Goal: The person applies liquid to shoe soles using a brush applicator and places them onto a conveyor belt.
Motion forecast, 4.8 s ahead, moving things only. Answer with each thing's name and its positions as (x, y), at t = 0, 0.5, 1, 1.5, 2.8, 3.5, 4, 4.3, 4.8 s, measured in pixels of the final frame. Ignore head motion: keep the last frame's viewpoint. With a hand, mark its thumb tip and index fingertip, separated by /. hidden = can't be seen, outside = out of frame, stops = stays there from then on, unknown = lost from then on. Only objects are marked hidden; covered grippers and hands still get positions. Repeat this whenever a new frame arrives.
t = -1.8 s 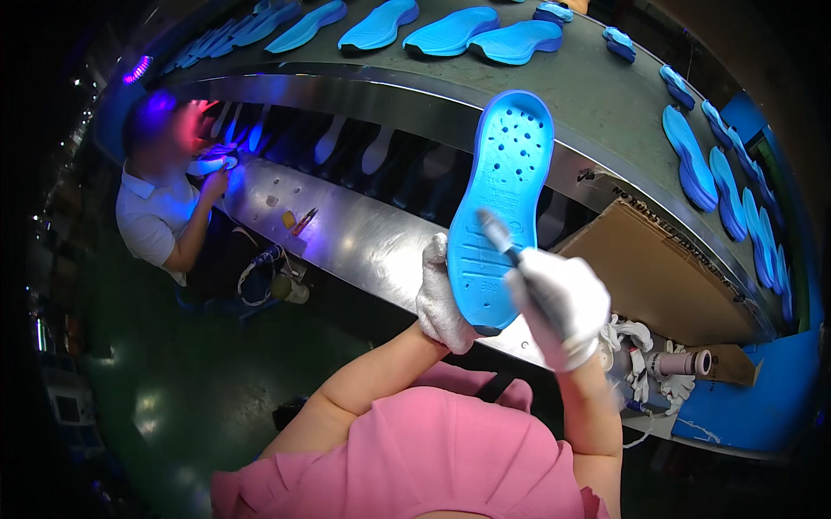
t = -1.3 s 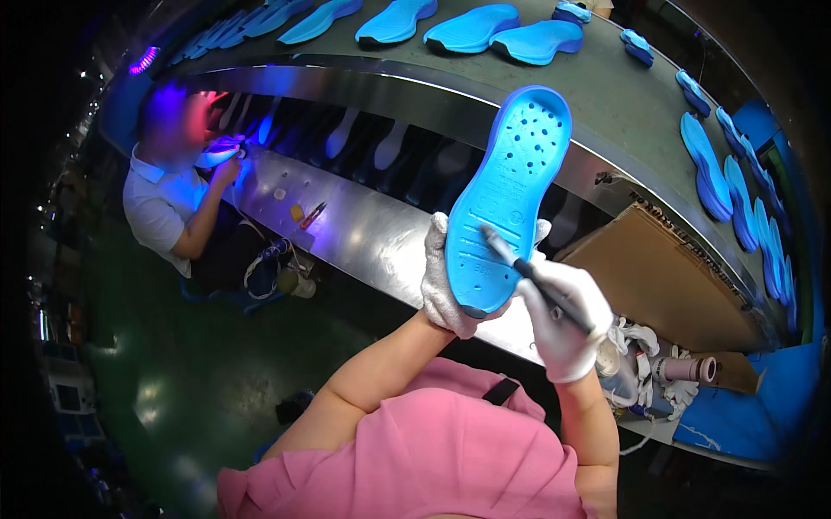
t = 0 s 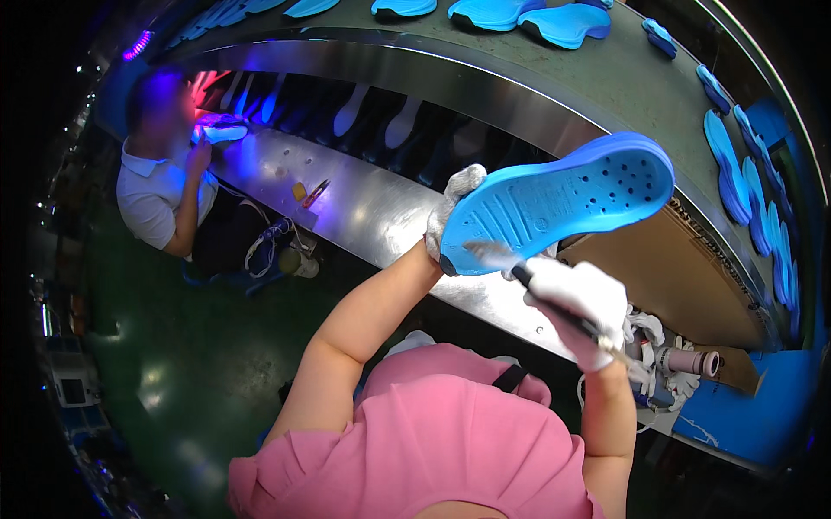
black-handled brush applicator: (532, 282) (516, 317) (542, 310) (572, 231) (546, 257) (485, 319) (469, 319) (490, 296) (508, 292)
blue shoe sole: (556, 204) (507, 211) (450, 277) (525, 265) (508, 224) (484, 188) (507, 190) (535, 211) (543, 247)
left hand: (472, 161)/(551, 185) (442, 181)/(511, 210) (425, 271)/(460, 295) (483, 290)/(538, 292) (453, 252)/(517, 248) (435, 212)/(515, 219) (445, 194)/(522, 220) (450, 209)/(490, 207) (511, 223)/(528, 224)
right hand: (531, 309)/(521, 290) (507, 333)/(520, 312) (538, 313)/(548, 308) (563, 235)/(575, 219) (529, 272)/(533, 272) (482, 331)/(480, 322) (480, 333)/(470, 323) (485, 323)/(482, 311) (509, 308)/(505, 297)

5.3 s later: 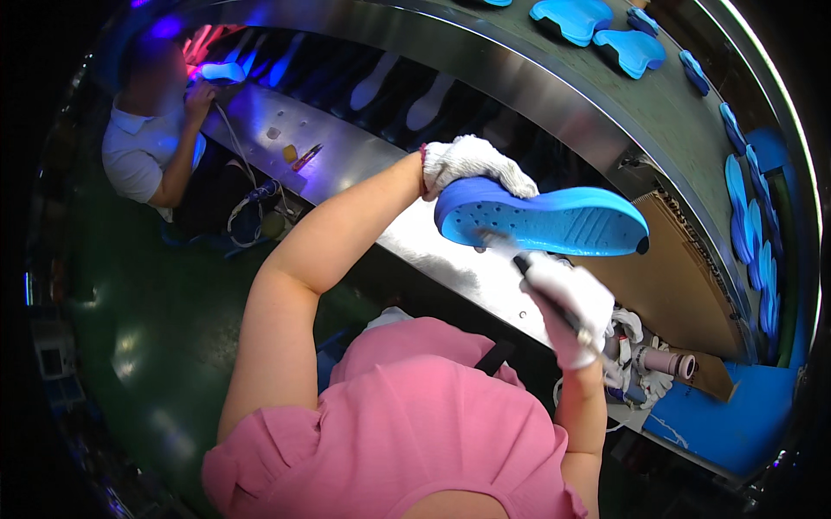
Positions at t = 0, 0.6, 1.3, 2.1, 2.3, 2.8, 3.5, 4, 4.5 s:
black-handled brush applicator: (530, 270) (545, 279) (646, 350) (643, 310) (649, 307) (629, 196) (535, 255) stops
blue shoe sole: (541, 221) (550, 199) (738, 175) stops
blue shoe sole: (630, 51) (630, 51) (630, 51) (621, 92) (598, 105) (579, 178) (551, 176) (546, 163) (559, 179)
left hand: (522, 195)/(529, 195) (514, 172)/(529, 178) (704, 195)/(688, 148) (573, 104)/(571, 92) (534, 62)/(605, 115) (508, 150)/(588, 180) (495, 184)/(566, 208) (476, 147)/(567, 175) (494, 131)/(568, 177)
right hand: (523, 291)/(524, 281) (541, 300)/(545, 296) (640, 352)/(654, 354) (643, 314)/(647, 310) (653, 309)/(655, 305) (615, 208)/(628, 201) (535, 270)/(541, 257) (528, 284)/(526, 278) (536, 273)/(541, 262)

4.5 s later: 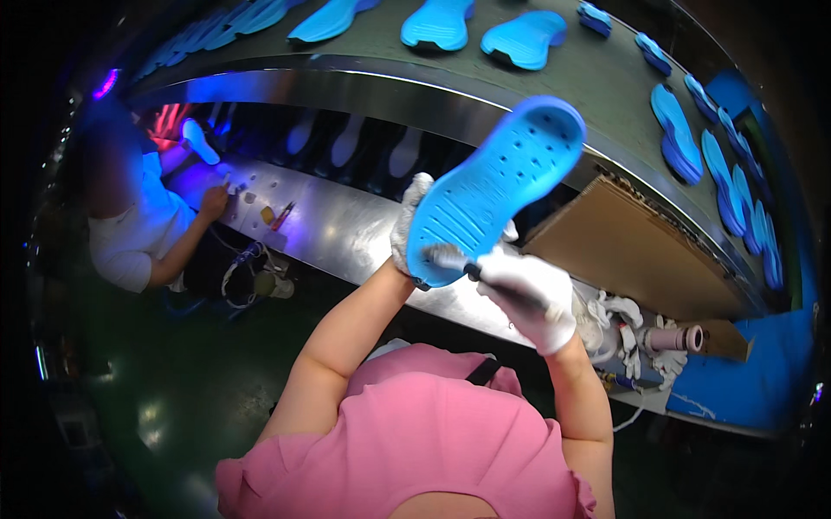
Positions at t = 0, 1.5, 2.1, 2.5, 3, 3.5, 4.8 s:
black-handled brush applicator: (483, 275) (521, 296) (507, 234) (494, 241) (477, 255) (458, 276) (426, 299)
blue shoe sole: (493, 192) (445, 293) (482, 263) (478, 263) (470, 243) (457, 215) (458, 185)
left hand: (417, 166)/(504, 187) (413, 287)/(448, 316) (432, 309)/(498, 300) (450, 327)/(497, 300) (410, 295)/(479, 277) (405, 247)/(461, 244) (391, 207)/(466, 220)
right hand: (485, 287)/(484, 276) (516, 298)/(526, 293) (502, 240)/(515, 227) (494, 249)/(501, 233) (485, 265)/(488, 247) (458, 286)/(459, 285) (444, 315)/(430, 305)

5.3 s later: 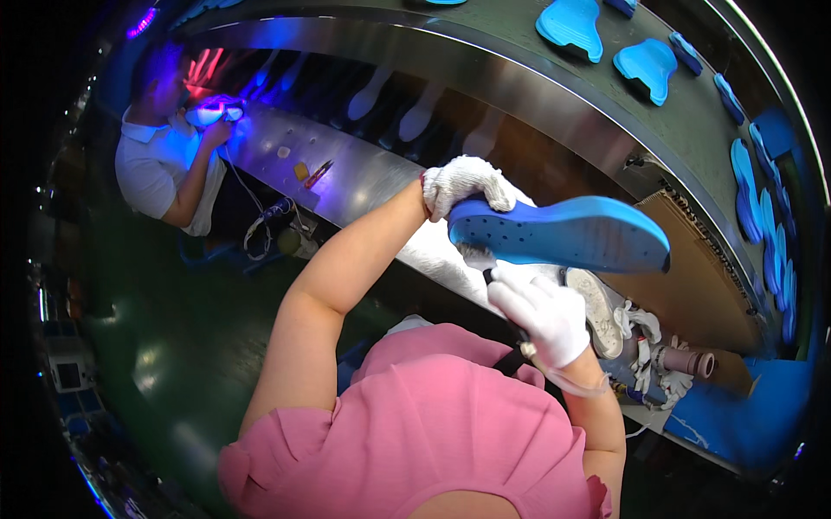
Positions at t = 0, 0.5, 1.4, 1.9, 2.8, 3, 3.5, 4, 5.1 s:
black-handled brush applicator: (493, 282) (535, 276) (659, 334) (675, 370) (676, 329) (685, 308) (694, 289) (586, 282) (552, 293)
blue shoe sole: (558, 235) (557, 217) (613, 227) (738, 162) stops
blue shoe sole: (645, 69) (645, 69) (645, 69) (645, 69) (595, 59) (558, 86) (564, 100) (577, 178) (572, 173)
left hand: (490, 207)/(519, 201) (522, 200)/(538, 196) (534, 180)/(579, 231) (706, 188)/(711, 149) (541, 103)/(545, 85) (475, 82)/(529, 90) (485, 88)/(580, 121) (501, 180)/(582, 200) (492, 179)/(583, 198)
right hand: (510, 310)/(500, 294) (543, 298)/(540, 285) (666, 350)/(670, 332) (677, 379)/(681, 367) (688, 330)/(685, 309) (694, 310)/(691, 289) (699, 301)/(696, 282) (581, 290)/(594, 279) (565, 286)/(586, 270)

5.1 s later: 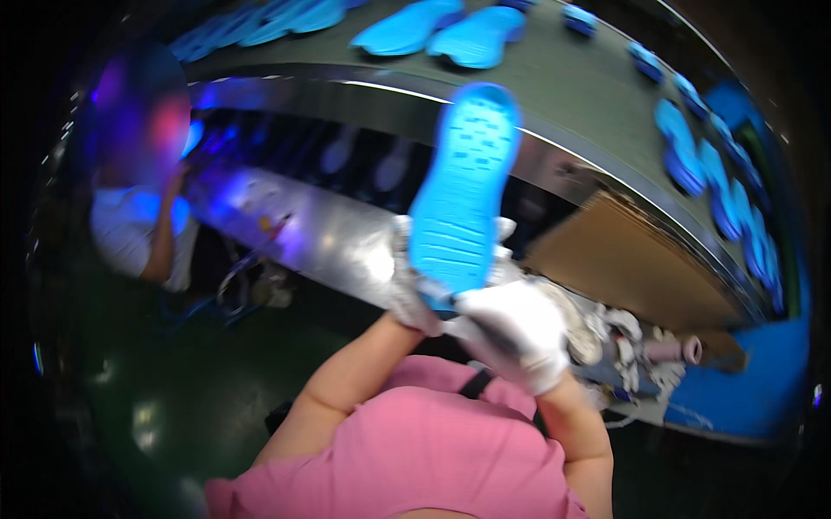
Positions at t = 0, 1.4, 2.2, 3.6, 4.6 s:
black-handled brush applicator: (467, 313) (437, 315) (433, 320) (434, 264) (411, 297)
blue shoe sole: (464, 195) (477, 221) (426, 221) (446, 264) (410, 218)
left hand: (399, 213)/(500, 211) (400, 184)/(474, 198) (374, 192)/(442, 213) (416, 315)/(466, 300) (371, 257)/(426, 243)
right hand: (483, 303)/(494, 285) (453, 321)/(446, 307) (437, 330)/(440, 312) (455, 266)/(445, 250) (421, 312)/(413, 301)

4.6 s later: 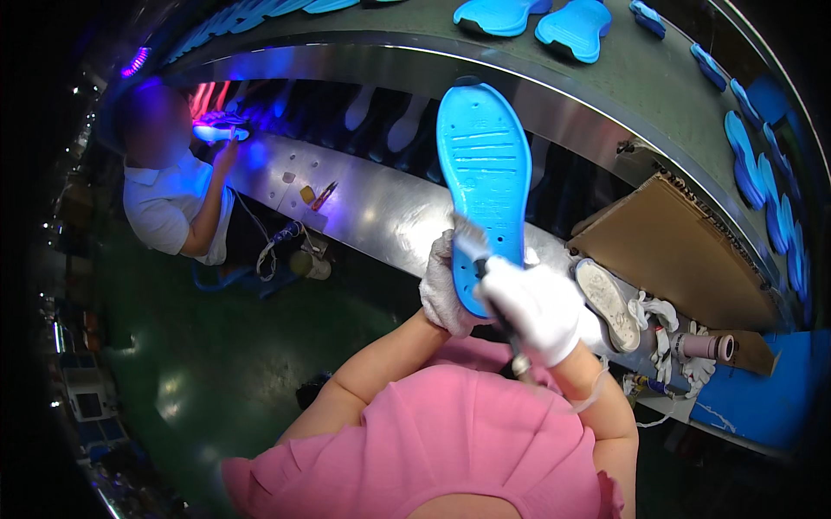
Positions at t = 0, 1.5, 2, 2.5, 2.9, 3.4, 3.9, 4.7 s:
black-handled brush applicator: (487, 275) (451, 274) (472, 284) (515, 279) (522, 289) (552, 284) (523, 312) (680, 358)
blue shoe sole: (486, 195) (418, 141) (519, 212) (531, 227) (525, 215) (524, 207) (554, 133) (773, 156)
left hand: (441, 232)/(498, 222) (396, 180)/(466, 177) (461, 210)/(494, 209) (506, 205)/(517, 204) (505, 194)/(518, 192) (484, 195)/(505, 179) (488, 131)/(569, 165) (721, 192)/(701, 180)
right hand: (495, 292)/(490, 279) (461, 288)/(454, 274) (486, 310)/(478, 298) (515, 298)/(512, 289) (533, 300)/(531, 289) (562, 293)/(563, 286) (528, 312)/(538, 301) (675, 365)/(686, 360)

